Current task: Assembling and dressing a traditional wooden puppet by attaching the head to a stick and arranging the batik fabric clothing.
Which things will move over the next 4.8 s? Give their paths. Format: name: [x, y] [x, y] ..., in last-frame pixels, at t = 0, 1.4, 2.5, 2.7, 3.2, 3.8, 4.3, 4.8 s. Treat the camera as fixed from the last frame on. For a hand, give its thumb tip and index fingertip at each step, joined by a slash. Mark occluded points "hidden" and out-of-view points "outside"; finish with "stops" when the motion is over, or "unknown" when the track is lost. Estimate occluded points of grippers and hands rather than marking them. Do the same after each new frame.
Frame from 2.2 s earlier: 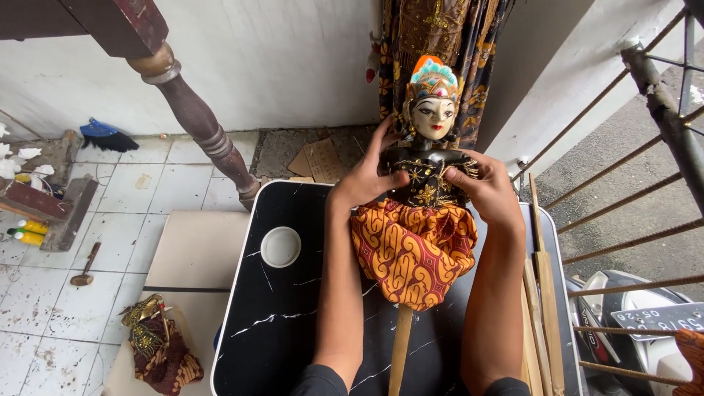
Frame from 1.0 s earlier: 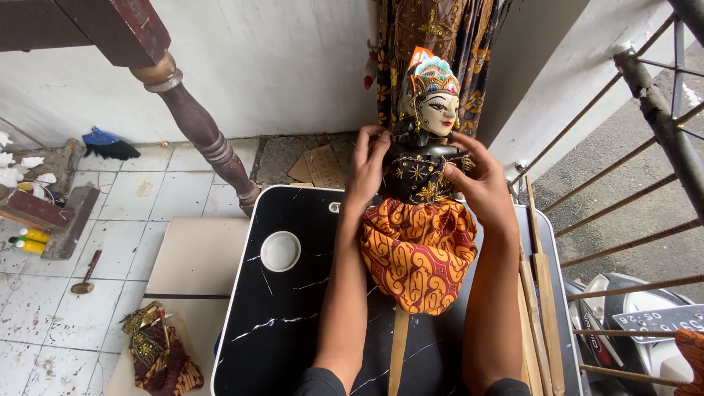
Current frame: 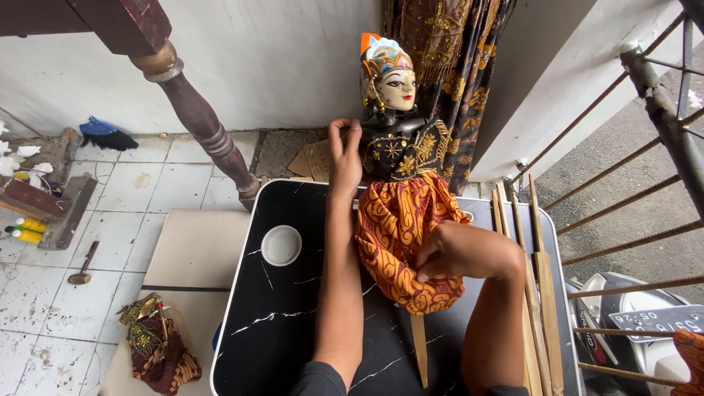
wooden puppet with painted head and orange batik skirt: [403, 180] [425, 137] [422, 145] [405, 156] [363, 156] [356, 183] [335, 243] [304, 280]
left hand: [356, 122]/[353, 122] [447, 208]/[397, 108] [434, 149]/[416, 99] [430, 172]/[401, 116] [376, 164]/[341, 105] [372, 195]/[336, 130] [347, 278]/[318, 203] [309, 314]/[275, 207]
right hand: [417, 280]/[408, 277] [419, 170]/[424, 151] [414, 178]/[421, 159] [410, 189]/[414, 166] [366, 273]/[365, 260] [388, 214]/[406, 168] [412, 170]/[413, 197] [396, 242]/[417, 226]

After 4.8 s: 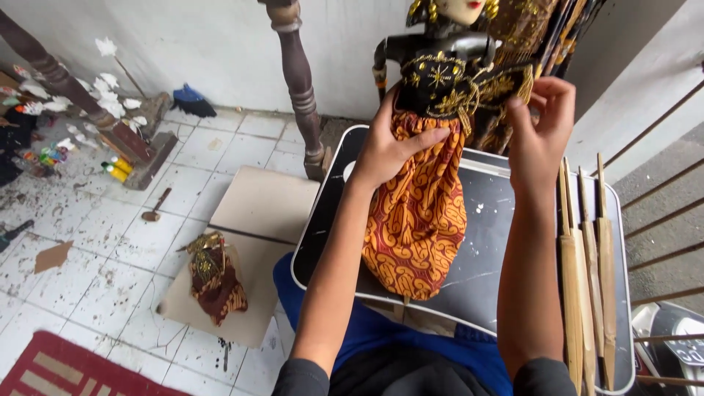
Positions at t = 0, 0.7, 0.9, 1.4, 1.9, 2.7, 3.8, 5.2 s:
wooden puppet with painted head and orange batik skirt: [427, 130] [385, 120] [344, 107] [144, 115] [170, 177] [228, 222] [245, 233] [264, 244]
left hand: [442, 133]/[414, 74] [402, 122]/[379, 68] [364, 107]/[338, 58] [199, 118]/[169, 86] [197, 182]/[176, 176] [233, 221]/[215, 218] [236, 228]/[229, 222] [353, 94]/[351, 105]
right hand: [513, 97]/[531, 88] [437, 82]/[450, 67] [391, 68]/[406, 44] [219, 82]/[224, 67] [209, 164]/[211, 157] [243, 220]/[244, 208] [258, 230]/[257, 229] [386, 97]/[369, 109]

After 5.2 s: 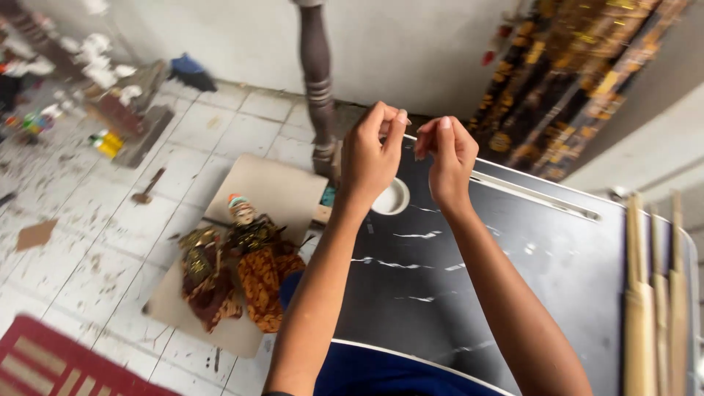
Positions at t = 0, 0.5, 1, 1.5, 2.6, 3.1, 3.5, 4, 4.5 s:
orange batik fabric tube: hidden outside outside outside outside outside outside [690, 226] [527, 157]
left hand: [405, 114]/[399, 127] [602, 154]/[590, 171] outside outside outside outside outside outside [678, 178]/[670, 91]
right hand: [446, 118]/[419, 131] [646, 170]/[607, 175] outside outside outside outside outside outside outside

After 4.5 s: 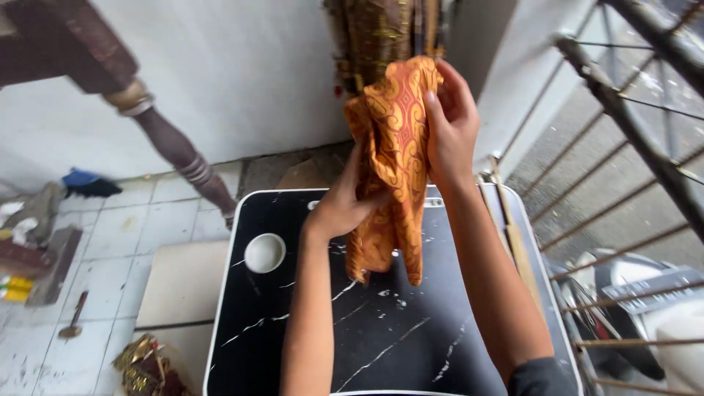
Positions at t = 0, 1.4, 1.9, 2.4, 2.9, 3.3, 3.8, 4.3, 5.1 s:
orange batik fabric tube: [394, 165] [401, 189] [389, 197] [398, 200] [397, 203] [385, 196] [382, 199] [405, 191] [408, 222]
left hand: [393, 192]/[369, 130] [374, 214]/[364, 185] [360, 181]/[358, 184] [359, 172]/[362, 185] [358, 169]/[359, 185] [353, 167]/[353, 184] [339, 159]/[346, 178] [315, 153]/[328, 153] [342, 159]/[353, 169]
right hand: [429, 90]/[438, 64] [405, 160]/[402, 143] [379, 171]/[381, 144] [373, 175]/[376, 150] [371, 197]/[380, 155] [363, 204]/[377, 147] [385, 174]/[387, 153] [432, 159]/[430, 142] [403, 189]/[389, 167]

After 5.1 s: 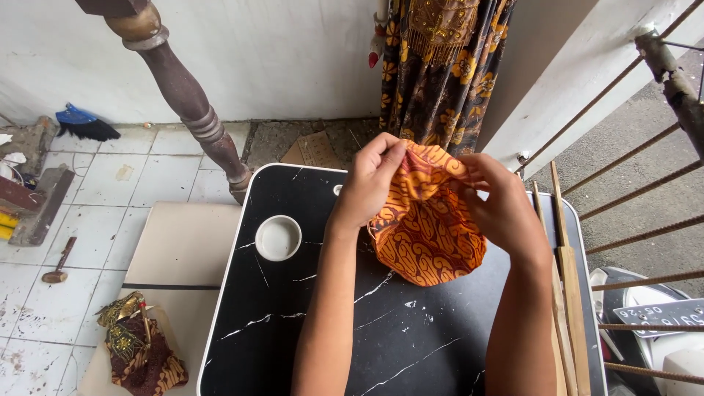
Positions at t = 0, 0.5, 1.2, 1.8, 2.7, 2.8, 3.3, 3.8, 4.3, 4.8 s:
orange batik fabric tube: [427, 215] [436, 221] [439, 204] [420, 200] [447, 216] [438, 212] [426, 206] [445, 212] [433, 222] [427, 221]
left hand: [402, 144]/[412, 158] [423, 246]/[419, 191] [421, 220]/[424, 214] [339, 143]/[360, 135] [451, 181]/[443, 186] [435, 157]/[442, 161] [397, 144]/[398, 155] [462, 219]/[462, 154] [442, 182]/[444, 186] [440, 168]/[443, 177]
right hand: [465, 190]/[453, 161] [512, 163]/[507, 145] [532, 149]/[540, 147] [491, 176]/[487, 189] [507, 151]/[505, 132] [474, 180]/[501, 126] [506, 169]/[493, 148] [496, 165]/[484, 140] [482, 167]/[468, 149] [475, 158]/[465, 142]

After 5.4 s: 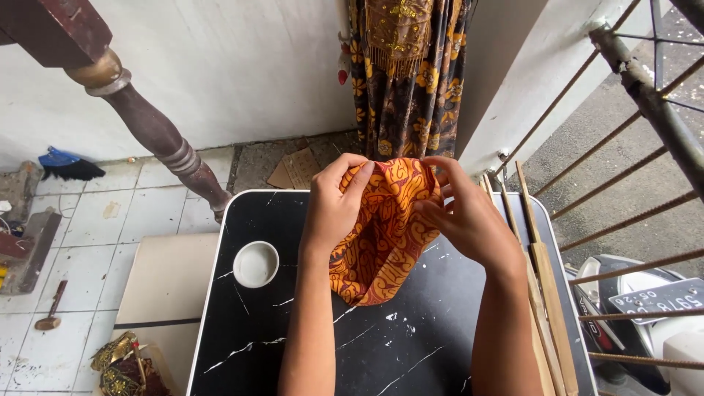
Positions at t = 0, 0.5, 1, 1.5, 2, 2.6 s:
orange batik fabric tube: [383, 229] [386, 220] [385, 212] [374, 198] [361, 190] [364, 201]
left hand: [369, 162]/[376, 170] [352, 153]/[366, 163] [320, 158]/[329, 170] [314, 135]/[326, 138] [308, 133]/[318, 135] [323, 138]/[332, 144]
right hand: [417, 210]/[420, 162] [415, 198]/[442, 145] [458, 165]/[443, 167] [405, 199]/[450, 148] [400, 220]/[394, 197] [393, 210]/[416, 196]

